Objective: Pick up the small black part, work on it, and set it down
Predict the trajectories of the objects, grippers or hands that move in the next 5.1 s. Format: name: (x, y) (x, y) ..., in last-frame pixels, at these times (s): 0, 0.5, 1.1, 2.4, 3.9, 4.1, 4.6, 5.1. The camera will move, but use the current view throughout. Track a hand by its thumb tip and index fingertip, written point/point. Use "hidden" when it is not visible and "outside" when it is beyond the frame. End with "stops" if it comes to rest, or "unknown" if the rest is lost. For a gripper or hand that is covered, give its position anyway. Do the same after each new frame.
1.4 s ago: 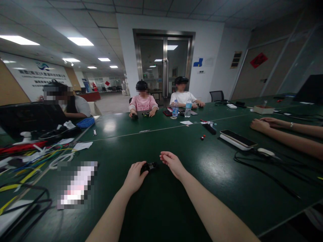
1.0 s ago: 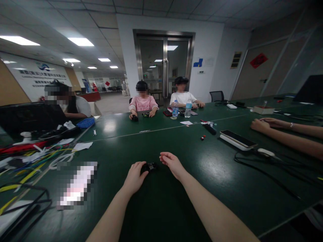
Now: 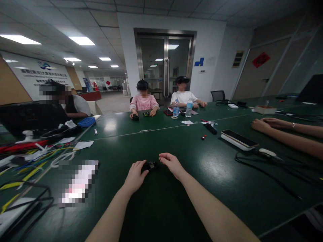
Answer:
right hand: (161, 159)/(159, 156) (161, 159)/(159, 156) (161, 159)/(158, 157) (161, 160)/(158, 157) (161, 159)/(158, 157) (161, 159)/(158, 157) (158, 162)/(156, 160) (154, 171)/(152, 165)

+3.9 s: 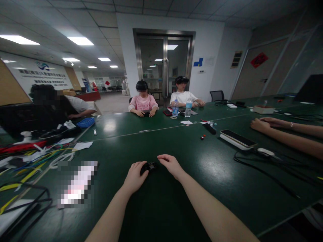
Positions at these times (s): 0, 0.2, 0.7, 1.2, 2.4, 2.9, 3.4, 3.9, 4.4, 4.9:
tiny dark insert piece: hidden hidden hidden hidden (156, 160) (159, 156) (161, 155) (161, 154) (161, 154) (158, 156)
right hand: (160, 159)/(158, 157) (160, 159)/(158, 157) (157, 162)/(155, 160) (153, 172)/(152, 166) (158, 161)/(157, 158) (161, 157)/(160, 153) (163, 156)/(161, 152) (163, 156)/(162, 151) (163, 156)/(162, 152) (161, 158)/(159, 153)

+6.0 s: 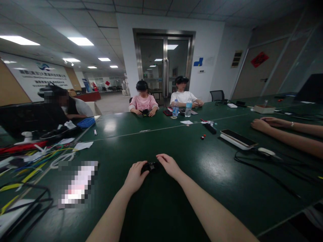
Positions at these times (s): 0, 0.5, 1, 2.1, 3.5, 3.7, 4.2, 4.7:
right hand: (159, 158)/(156, 157) (167, 153)/(163, 152) (166, 153)/(162, 153) (155, 166)/(154, 161) (153, 171)/(151, 167) stops

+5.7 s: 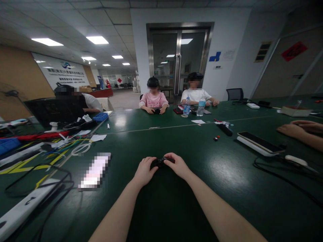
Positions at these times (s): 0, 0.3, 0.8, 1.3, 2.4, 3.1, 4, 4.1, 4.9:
tiny dark insert piece: hidden (167, 155) (171, 152) (172, 151) (172, 151) (172, 151) hidden hidden hidden
right hand: (166, 161)/(164, 157) (168, 158)/(167, 153) (172, 154)/(171, 149) (174, 153)/(173, 148) (174, 152)/(174, 148) (174, 152)/(173, 148) (163, 167)/(160, 162) (163, 167)/(160, 163) (166, 162)/(163, 157)

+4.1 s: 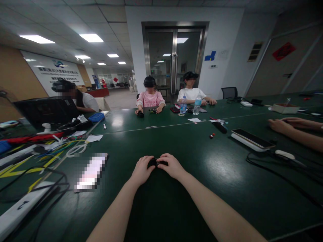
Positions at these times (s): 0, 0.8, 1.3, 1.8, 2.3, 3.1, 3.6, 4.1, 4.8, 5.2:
right hand: (160, 166)/(157, 161) (163, 161)/(159, 156) (166, 159)/(160, 161) (170, 155)/(165, 152) (171, 154)/(167, 150) (170, 155)/(166, 152) stops

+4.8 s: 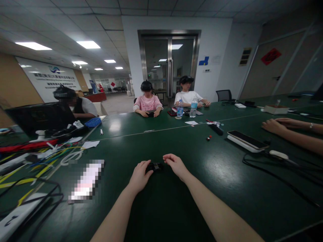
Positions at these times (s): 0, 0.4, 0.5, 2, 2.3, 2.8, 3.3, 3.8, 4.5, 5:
right hand: (167, 159)/(163, 157) (167, 159)/(163, 157) (166, 160)/(163, 157) (167, 160)/(163, 158) (167, 160)/(163, 158) (167, 160)/(163, 158) (167, 160)/(163, 158) (167, 160)/(163, 158) (166, 159)/(163, 158) (160, 170)/(157, 164)

